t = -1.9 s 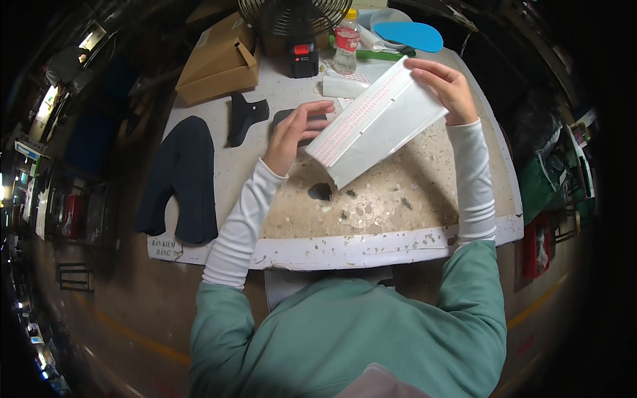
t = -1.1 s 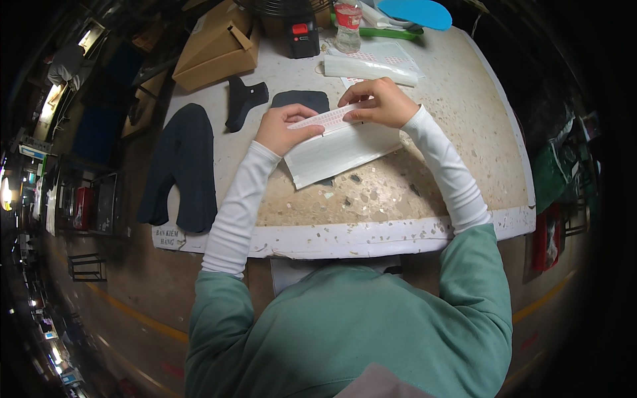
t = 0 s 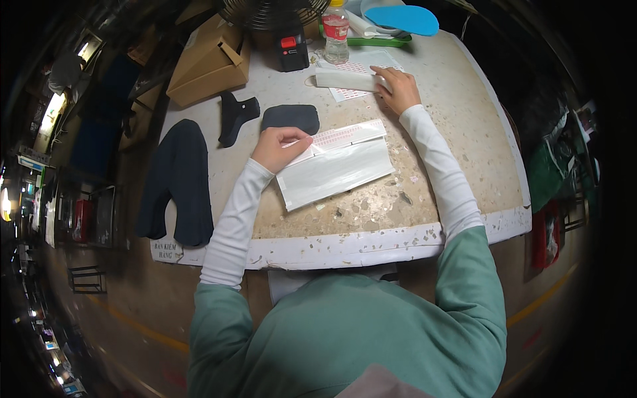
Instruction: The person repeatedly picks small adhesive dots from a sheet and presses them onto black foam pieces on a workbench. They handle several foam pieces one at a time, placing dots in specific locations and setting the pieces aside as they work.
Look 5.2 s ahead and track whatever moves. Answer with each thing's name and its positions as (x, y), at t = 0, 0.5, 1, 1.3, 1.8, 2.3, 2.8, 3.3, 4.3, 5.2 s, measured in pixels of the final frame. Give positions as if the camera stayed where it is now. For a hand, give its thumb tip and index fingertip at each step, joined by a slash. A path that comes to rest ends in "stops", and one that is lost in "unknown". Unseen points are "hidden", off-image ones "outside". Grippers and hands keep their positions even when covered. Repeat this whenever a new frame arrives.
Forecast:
white sticker sheet with red labels: (335, 165) (336, 168) (336, 169) (337, 169) (326, 153) (323, 159) (323, 161) (322, 162) (322, 177) (318, 178)
folded white sticker sheet: (353, 79) (362, 92) (355, 84) stops
left hand: (309, 142)/(309, 142) (311, 145)/(310, 146) (312, 146)/(311, 147) (314, 147)/(311, 147) (301, 132)/(300, 133) (302, 133)/(303, 133) unknown
right hand: (377, 82)/(372, 66) (373, 89)/(373, 87) (382, 83)/(380, 72) (384, 80)/(382, 76) (338, 103)/(333, 96) (325, 122)/(325, 114) (322, 125)/(314, 110) (325, 124)/(313, 100) (322, 140)/(307, 103) (320, 140)/(304, 107)

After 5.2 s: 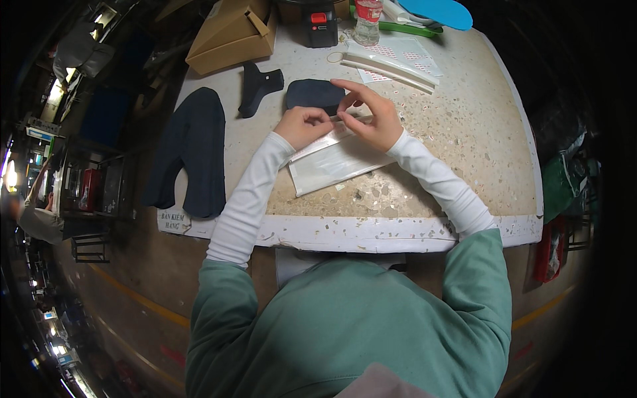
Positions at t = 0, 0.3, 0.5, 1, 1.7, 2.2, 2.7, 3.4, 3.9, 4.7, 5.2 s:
left hand: (332, 129)/(329, 129) (329, 132)/(329, 129) (329, 130)/(330, 127) (332, 128)/(332, 128) (328, 129)/(328, 128) (303, 88)/(306, 85) (319, 95)/(316, 74) (332, 113)/(323, 88) (331, 114)/(321, 88) (326, 110)/(322, 88) (330, 114)/(324, 93)
right hand: (345, 119)/(333, 83) (342, 127)/(320, 97) (341, 127)/(319, 98) (346, 124)/(330, 80) (342, 130)/(315, 109) (347, 91)/(344, 85) (336, 91)/(339, 88) (338, 98)/(335, 95) (337, 96)/(321, 72) (345, 85)/(329, 57) (345, 90)/(319, 58)

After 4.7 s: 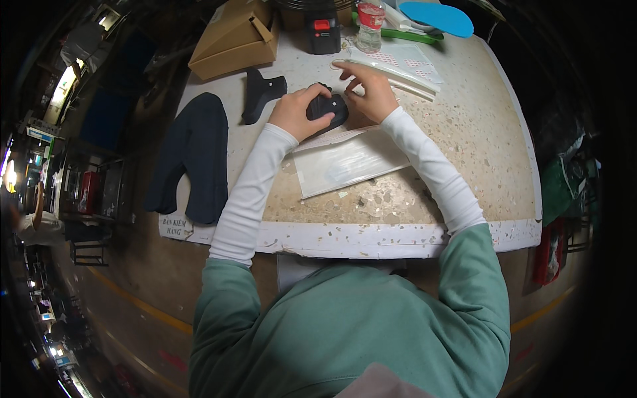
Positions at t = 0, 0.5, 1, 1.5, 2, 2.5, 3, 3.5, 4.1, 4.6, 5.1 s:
white sticker sheet with red labels: (349, 160) (349, 160) (349, 160) (349, 160) (349, 160) (349, 160) (349, 160) (349, 163) (346, 145) (343, 147) (341, 148)
stack of rounded black foam pieces: (325, 108) (325, 109) (325, 110) (323, 108) (322, 105) (312, 98) (325, 80) (331, 85) stops
left hand: (328, 117)/(325, 95) (333, 122)/(327, 101) (335, 122)/(325, 103) (334, 118)/(327, 101) (327, 114)/(329, 102) (320, 115)/(320, 90) (312, 123)/(306, 122) (327, 140)/(323, 122) (323, 125)/(324, 122) (316, 117)/(320, 118) (313, 116)/(320, 119)
right hand: (347, 92)/(332, 65) (347, 98)/(322, 65) (344, 100)/(323, 70) (342, 104)/(314, 67) (341, 103)/(319, 66) (338, 87)/(331, 75) (346, 75)/(341, 67) (344, 141)/(346, 129) (332, 117)/(327, 108) stops

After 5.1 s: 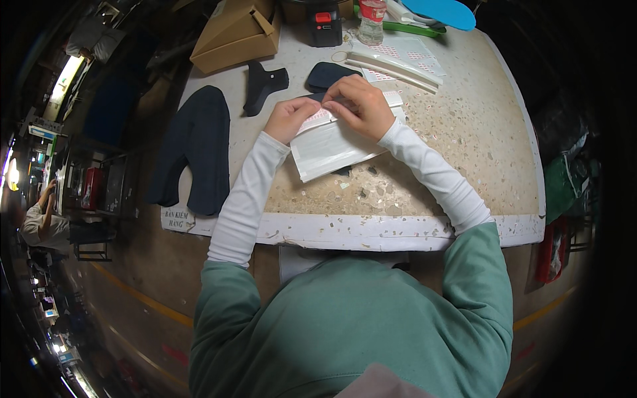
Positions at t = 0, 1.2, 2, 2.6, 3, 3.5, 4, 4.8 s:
white sticker sheet with red labels: (342, 139) (347, 132) (350, 135) (361, 141) (361, 145) (364, 134) (395, 83) (394, 86)
stack of rounded black foam pieces: (315, 97) (315, 97) (315, 97) (315, 97) (315, 97) (315, 97) (315, 97) (328, 119)
left hand: (315, 107)/(322, 111) (315, 107)/(318, 107) (316, 110)/(321, 110) (323, 117)/(325, 119) (325, 119)/(325, 121) (326, 123)/(328, 115) (312, 104)/(306, 80) (336, 134)/(331, 106)
right hand: (330, 105)/(332, 100) (335, 103)/(321, 81) (333, 106)/(318, 75) (369, 72)/(366, 32) (414, 65)/(409, 24) (398, 64)/(394, 23) (404, 67)/(391, 28) (344, 113)/(344, 110)

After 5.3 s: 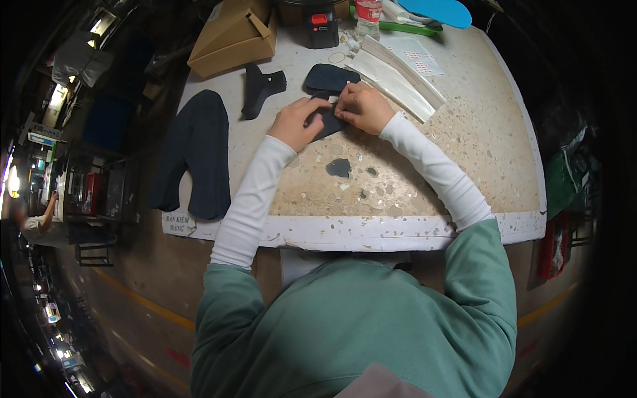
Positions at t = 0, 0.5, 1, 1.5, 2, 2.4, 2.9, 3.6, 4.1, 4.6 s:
stack of rounded black foam pieces: (326, 122) (323, 119) (325, 119) (326, 119) (327, 119) (328, 117) (327, 119) (327, 119) (326, 122) (329, 76)
left hand: (327, 125)/(326, 106) (331, 132)/(326, 108) (334, 133)/(328, 106) (336, 133)/(328, 109) (323, 120)/(326, 103) (332, 127)/(326, 103) (325, 124)/(326, 106) (331, 132)/(329, 113) (320, 111)/(306, 80) (267, 86)/(269, 79)
right hand: (342, 113)/(341, 110) (342, 111)/(340, 108) (343, 110)/(337, 99) (345, 111)/(346, 107) (346, 107)/(346, 105) (348, 105)/(342, 89) (343, 114)/(331, 92) (344, 108)/(339, 95) (332, 107)/(331, 90) (343, 74)/(348, 61)

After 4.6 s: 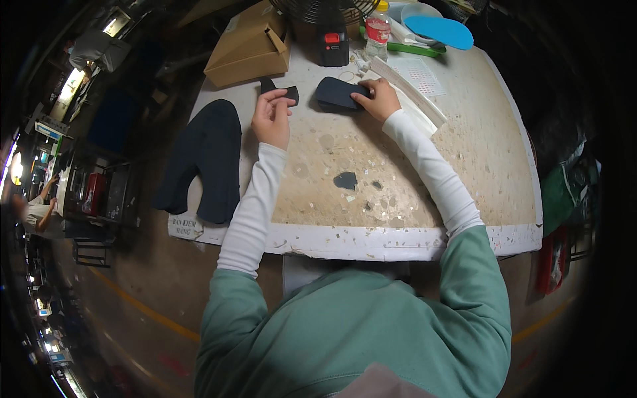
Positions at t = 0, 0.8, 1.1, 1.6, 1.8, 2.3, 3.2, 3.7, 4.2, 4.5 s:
stack of rounded black foam pieces: (340, 94) (318, 119) (330, 120) (327, 121) (328, 119) (267, 80) (247, 99) (261, 96) (257, 98) (253, 100)
left hand: (281, 99)/(283, 93) (323, 126)/(313, 105) (332, 134)/(316, 106) (315, 132)/(303, 98) (322, 133)/(308, 99) (269, 93)/(249, 80) (241, 101)/(225, 105) (250, 99)/(236, 102) (255, 109)/(247, 113) (245, 111)/(246, 111)
right hand: (352, 92)/(357, 80) (324, 132)/(319, 98) (354, 90)/(348, 75) (363, 86)/(345, 79) (355, 92)/(340, 80) (348, 102)/(338, 91) (303, 79)/(299, 79) (313, 80)/(306, 82) (304, 80)/(305, 81) (292, 80)/(303, 80)

